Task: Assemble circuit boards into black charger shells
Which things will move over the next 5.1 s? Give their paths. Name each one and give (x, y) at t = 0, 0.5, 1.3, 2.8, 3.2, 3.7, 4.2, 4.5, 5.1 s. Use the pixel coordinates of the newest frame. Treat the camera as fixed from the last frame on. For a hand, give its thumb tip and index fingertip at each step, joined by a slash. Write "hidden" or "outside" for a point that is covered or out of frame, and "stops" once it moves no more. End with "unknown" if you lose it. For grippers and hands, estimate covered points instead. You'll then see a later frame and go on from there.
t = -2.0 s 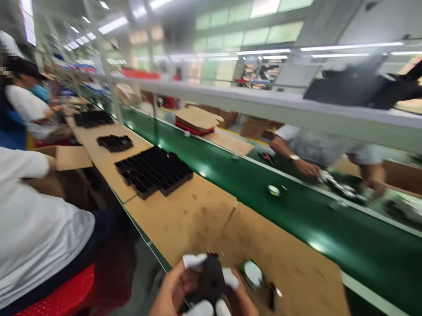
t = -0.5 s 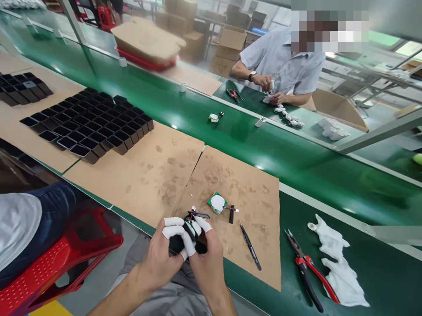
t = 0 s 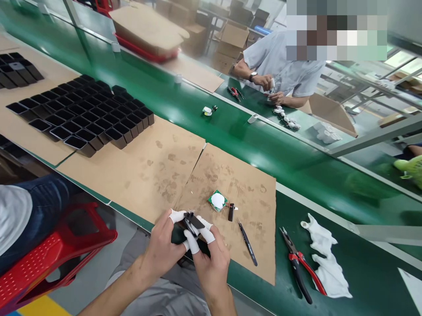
black charger shell: (187, 231) (186, 230) (199, 231) (202, 230) (205, 237) (199, 232) (202, 229) (215, 230) (211, 226)
left hand: (184, 229)/(186, 217) (184, 230)/(185, 218) (199, 236)/(200, 222) (197, 239)/(202, 225) (200, 241)/(204, 228) (197, 238)/(200, 230) (197, 235)/(201, 227) (200, 237)/(194, 218) (189, 230)/(188, 219)
right hand: (193, 233)/(195, 220) (191, 233)/(191, 221) (213, 242)/(206, 231) (211, 243)/(211, 230) (214, 253)/(213, 241) (213, 250)/(210, 238) (209, 244)/(207, 229) (222, 241)/(225, 229) (218, 235)/(220, 221)

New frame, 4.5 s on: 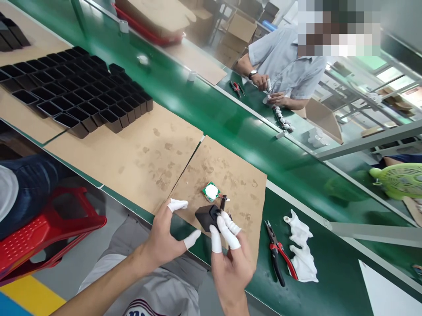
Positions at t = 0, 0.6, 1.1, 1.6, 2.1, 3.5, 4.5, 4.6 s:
black charger shell: (207, 218) (204, 214) (219, 222) (205, 216) (203, 216) (202, 214) (202, 219) (206, 220)
left hand: (192, 224)/(187, 206) (182, 217)/(182, 206) (180, 218)/(180, 207) (185, 219)/(186, 205) (195, 224)/(202, 210) (182, 214)/(188, 205) (196, 218)/(202, 210) (199, 210)/(202, 209)
right hand: (213, 228)/(218, 216) (209, 222)/(212, 210) (226, 228)/(214, 212) (206, 224)/(207, 214) (205, 222)/(206, 218) (205, 226)/(201, 213) (206, 226)/(205, 214) (207, 224)/(210, 211)

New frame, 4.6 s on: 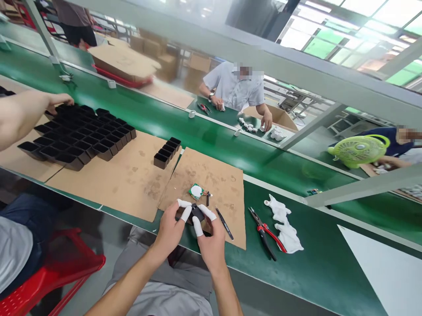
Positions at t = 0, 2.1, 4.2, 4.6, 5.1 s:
black charger shell: (195, 214) (202, 216) hidden hidden (209, 226)
right hand: (196, 217)/(197, 206) (205, 229)/(202, 216) unknown

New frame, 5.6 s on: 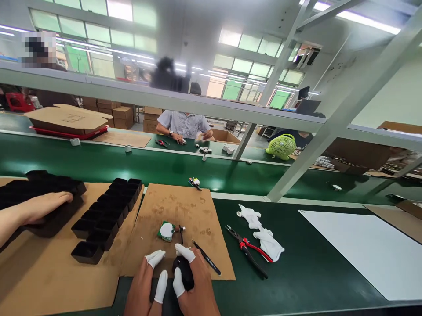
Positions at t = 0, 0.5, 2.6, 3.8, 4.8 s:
black charger shell: (183, 270) (180, 269) (183, 258) (180, 267) (173, 264)
left hand: (159, 272)/(162, 254) (161, 290)/(174, 260) (158, 274)/(165, 252) (165, 287)/(165, 258) (169, 288)/(172, 263)
right hand: (183, 268)/(176, 245) (187, 283)/(180, 267) (194, 276)/(182, 260) (187, 274)/(184, 270) (184, 276)/(170, 260)

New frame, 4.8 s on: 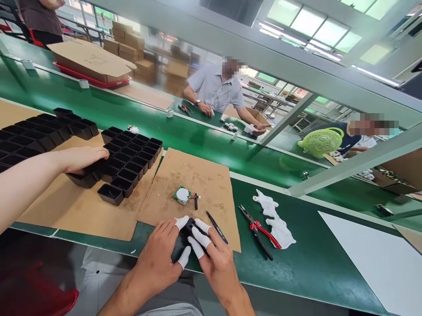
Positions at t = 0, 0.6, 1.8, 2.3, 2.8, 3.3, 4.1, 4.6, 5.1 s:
black charger shell: (189, 229) (184, 220) (214, 228) (223, 233) (216, 231) (203, 229) (208, 236) (209, 229) (207, 223)
left hand: (182, 247)/(187, 227) (177, 237)/(176, 214) (179, 235)/(179, 218) (178, 236)/(177, 218) (179, 236)/(178, 219) (179, 236)/(180, 220) stops
right hand: (199, 242)/(189, 226) (201, 237)/(193, 220) (222, 231)/(216, 219) (233, 236)/(220, 224) (214, 237)/(220, 229) (200, 239)/(215, 221) (203, 244)/(218, 229) (205, 240)/(206, 230) (204, 241)/(203, 224)

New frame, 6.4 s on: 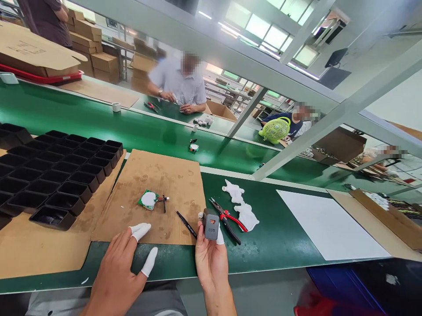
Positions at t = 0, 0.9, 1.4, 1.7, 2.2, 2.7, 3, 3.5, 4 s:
black charger shell: (211, 225) (194, 145) (182, 140) (182, 140) (182, 140) (170, 140) (165, 139) (155, 136) (150, 135)
green circuit board with white pad: (148, 199) (148, 199) (148, 199) (153, 194) (171, 194) stops
left hand: (146, 248)/(146, 231) (150, 244)/(151, 227) (149, 242)/(151, 226) (147, 243)/(151, 227) (150, 232)/(149, 221) (171, 140)/(164, 136) (166, 141)/(160, 137) (159, 139)/(154, 134) (153, 136)/(148, 130)
right hand: (213, 223)/(207, 218) (197, 137)/(200, 134) (160, 182)/(161, 172) (152, 202)/(149, 189) (182, 174)/(181, 171) (171, 188)/(174, 186) (170, 190)/(173, 188) (170, 190)/(174, 190) (172, 189)/(175, 191)

